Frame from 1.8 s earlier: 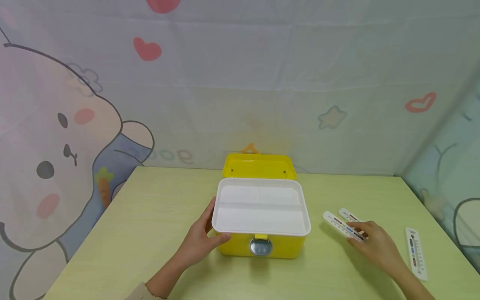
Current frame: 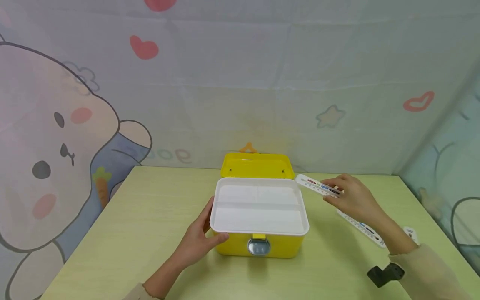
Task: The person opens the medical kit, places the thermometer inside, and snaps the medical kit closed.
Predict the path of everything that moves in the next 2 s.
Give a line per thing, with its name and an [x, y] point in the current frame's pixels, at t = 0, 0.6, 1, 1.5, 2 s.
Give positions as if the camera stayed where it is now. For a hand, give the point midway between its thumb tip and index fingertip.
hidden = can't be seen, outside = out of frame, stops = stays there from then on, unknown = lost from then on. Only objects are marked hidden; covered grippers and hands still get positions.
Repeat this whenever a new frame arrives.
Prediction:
white thermometer: [323, 188] [311, 190] [299, 195] [285, 201] [272, 207]
right hand: [316, 189] [304, 192] [293, 196] [281, 201] [269, 206]

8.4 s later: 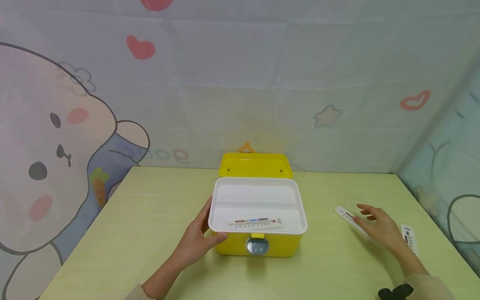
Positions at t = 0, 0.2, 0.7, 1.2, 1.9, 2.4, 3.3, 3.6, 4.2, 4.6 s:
white thermometer: [359, 224] [359, 224] [359, 223] [359, 223] [359, 223] [358, 223] [356, 214] [355, 208] [353, 201] [349, 198]
right hand: [346, 207] [345, 212] [344, 215] [346, 217] [345, 218] [346, 218] [344, 211] [344, 206] [341, 200] [338, 197]

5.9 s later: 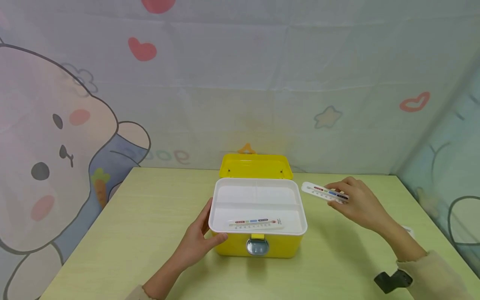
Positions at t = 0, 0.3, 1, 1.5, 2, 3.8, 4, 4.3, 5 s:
white thermometer: [329, 194] [322, 194] [304, 197] [291, 201] [282, 202] [260, 208] [259, 208] [257, 210] hidden
right hand: [319, 194] [313, 195] [297, 196] [285, 200] [275, 201] [254, 205] stops

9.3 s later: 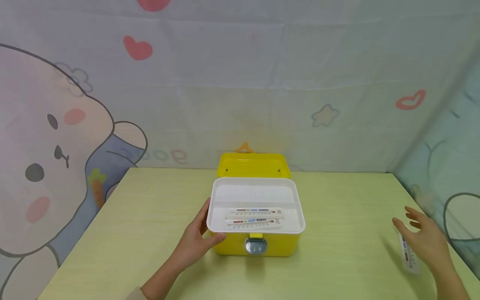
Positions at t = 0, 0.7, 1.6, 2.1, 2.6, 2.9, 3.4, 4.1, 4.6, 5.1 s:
white thermometer: [408, 249] [408, 249] [407, 248] [408, 248] [408, 246] [408, 244] [405, 238] [395, 229] [383, 223] [368, 217]
right hand: [388, 209] [397, 218] [396, 228] [393, 232] [394, 233] [394, 234] [392, 229] [383, 220] [371, 217] [357, 213]

